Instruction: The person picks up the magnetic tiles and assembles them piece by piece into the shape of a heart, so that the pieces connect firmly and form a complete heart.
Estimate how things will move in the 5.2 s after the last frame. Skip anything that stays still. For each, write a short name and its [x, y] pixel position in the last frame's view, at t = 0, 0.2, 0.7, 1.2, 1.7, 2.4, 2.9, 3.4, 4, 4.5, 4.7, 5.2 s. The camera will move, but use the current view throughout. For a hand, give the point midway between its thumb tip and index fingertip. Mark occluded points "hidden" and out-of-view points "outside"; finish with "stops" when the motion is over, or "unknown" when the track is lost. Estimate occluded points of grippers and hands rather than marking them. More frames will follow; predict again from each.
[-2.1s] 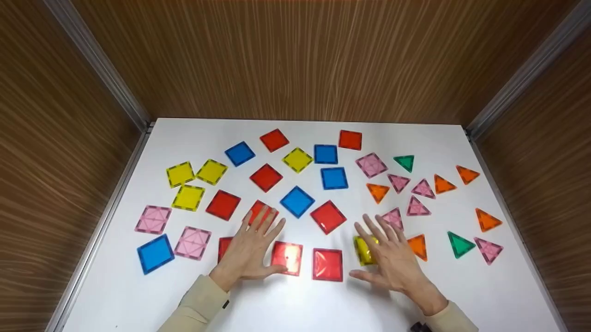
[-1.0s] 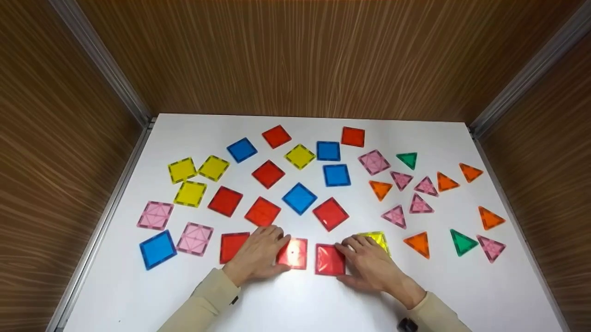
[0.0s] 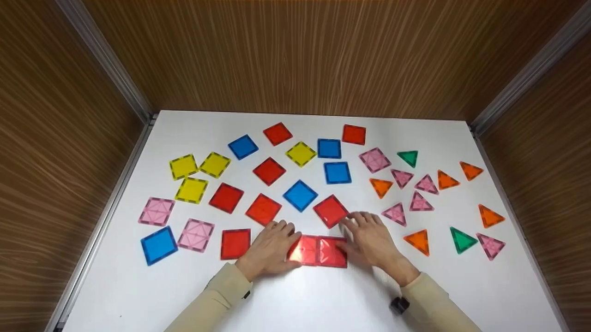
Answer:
blue square tile: [299, 196] [299, 196] [299, 196] [299, 196] [299, 196] [299, 196] [301, 195] [300, 196] [302, 215] [306, 219] stops
left hand: [306, 245] [305, 245] [306, 245] [307, 245] [308, 242] [310, 236] [305, 193] [306, 195] [309, 213] [314, 220] [313, 226] [313, 236]
right hand: [342, 231] [341, 218] [337, 208] [345, 210] [339, 216] [345, 231] [344, 232] [344, 231] [344, 231] [344, 231] [351, 230] [370, 244]

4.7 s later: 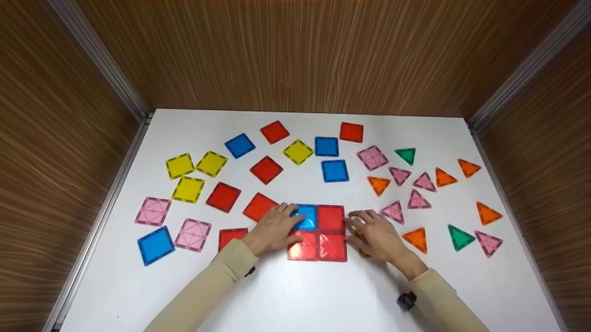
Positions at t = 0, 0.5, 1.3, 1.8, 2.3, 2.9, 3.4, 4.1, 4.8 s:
yellow square tile: [366, 249] [370, 243] [362, 229] [354, 215] [348, 215] stops
left hand: [310, 224] [311, 235] [311, 235] [311, 235] [311, 235] [302, 224] [272, 210] [276, 210] [272, 202]
right hand: [349, 228] [368, 242] [362, 222] [359, 204] stops

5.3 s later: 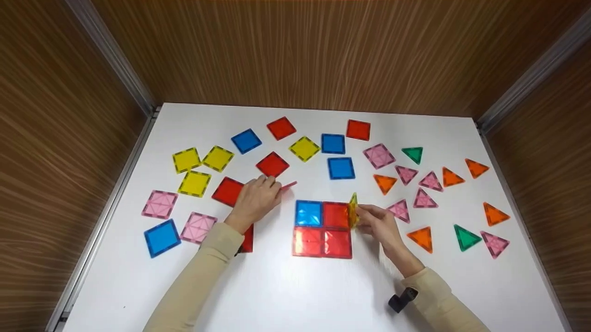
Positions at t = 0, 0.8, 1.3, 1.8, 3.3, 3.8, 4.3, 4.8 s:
red square tile: [307, 243] [307, 243] [307, 243] [310, 248] [330, 251] [332, 243] stops
red square tile: [337, 243] [337, 243] [337, 243] [339, 241] [336, 223] [332, 215] stops
red square tile: [336, 215] [336, 215] [336, 215] [331, 214] [310, 216] [304, 213] stops
blue square tile: [308, 214] [308, 214] [308, 214] [305, 221] [302, 240] stops
yellow square tile: [353, 211] [353, 211] [353, 210] [348, 206] [314, 195] [307, 193] stops
red square tile: [285, 187] [335, 195] [340, 197] [332, 195] [298, 202] [291, 204] hidden hidden
left hand: [286, 188] [335, 189] [339, 190] [331, 191] [306, 200] stops
right hand: [361, 205] [362, 205] [360, 208] [357, 209] [333, 190] [333, 181] [339, 168] [341, 175]

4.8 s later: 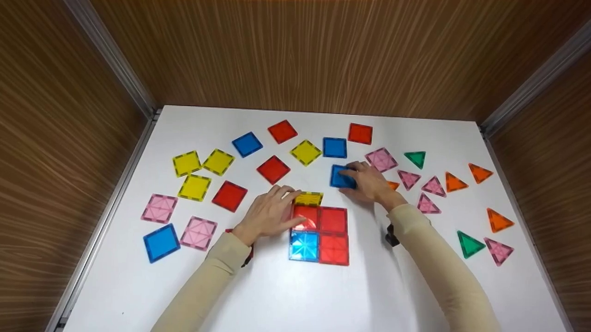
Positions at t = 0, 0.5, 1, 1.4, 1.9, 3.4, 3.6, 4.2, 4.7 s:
blue square tile: [344, 177] [346, 182] [351, 181] [356, 185] [349, 195] [335, 201] stops
right hand: [343, 179] [348, 187] [355, 186] [365, 182] [359, 191] [359, 171] [367, 163] [378, 161] [378, 166]

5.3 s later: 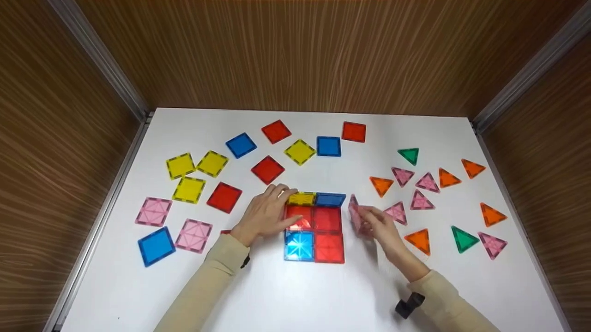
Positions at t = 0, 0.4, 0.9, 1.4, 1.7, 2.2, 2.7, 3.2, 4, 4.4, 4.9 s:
red square tile: [329, 248] [329, 248] [329, 248] [324, 250] [314, 251] [298, 250] stops
red square tile: [328, 219] [328, 219] [328, 219] [327, 222] [328, 227] [321, 236] stops
red square tile: [299, 219] [299, 219] [299, 219] [300, 215] [305, 211] stops
blue square tile: [299, 245] [299, 245] [299, 245] [295, 242] [289, 233] [285, 224] stops
yellow square tile: [301, 198] [301, 198] [301, 198] [303, 196] [315, 194] [323, 199] stops
red square tile: hidden hidden [286, 209] [287, 204] [295, 194] [305, 192] stops
blue square tile: [330, 199] [330, 199] [330, 199] [331, 201] [338, 209] [336, 222] stops
pink square tile: [356, 213] [344, 213] [345, 213] [344, 221] [342, 233] [331, 244] stops
red square tile: [225, 233] [225, 233] [225, 233] [225, 233] [225, 233] [225, 233] [225, 233] [236, 246] [256, 219] [271, 207] [276, 206]
left hand: [305, 202] [305, 202] [301, 204] [296, 203] [298, 197] [301, 193] [273, 211] [250, 241] [271, 216] [285, 204] [291, 201]
right hand: [363, 206] [350, 209] [353, 197] [350, 199] [354, 211] [349, 228] [341, 208] [335, 202] stops

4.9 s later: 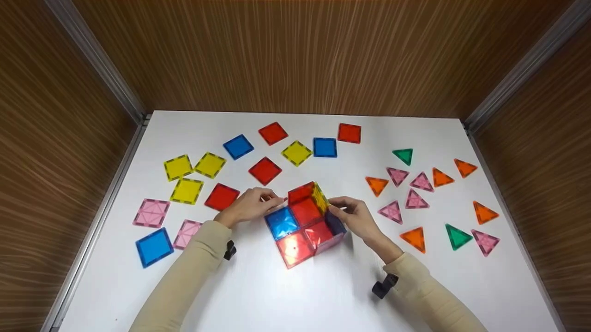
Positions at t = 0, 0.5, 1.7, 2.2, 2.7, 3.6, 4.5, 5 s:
red square tile: [306, 212] [306, 212] [306, 212] [306, 212] [306, 212] [306, 212] [315, 216] [319, 219]
yellow square tile: [319, 198] [319, 198] [319, 198] [319, 198] [319, 198] [319, 198] [330, 205] [336, 210]
red square tile: [301, 193] [301, 193] [301, 193] [301, 193] [301, 193] [301, 193] [313, 195] [319, 198]
blue square tile: [334, 223] [334, 223] [334, 223] [334, 223] [334, 223] [334, 223] [340, 230] [341, 238]
pink square tile: [330, 243] [330, 243] [330, 243] [330, 243] [330, 243] [330, 243] [329, 252] [326, 257]
red square tile: [274, 205] [275, 205] [275, 205] [275, 205] [275, 205] [275, 205] [285, 201] [291, 200]
red square tile: [222, 197] [222, 197] [222, 197] [221, 198] [225, 197] [236, 209] [267, 220] [278, 214]
left hand: [288, 200] [289, 197] [222, 209] [222, 201] [235, 192] [244, 203] [272, 211] [283, 207]
right hand: [333, 203] [333, 203] [332, 203] [333, 203] [333, 203] [322, 181] [332, 188] [340, 196]

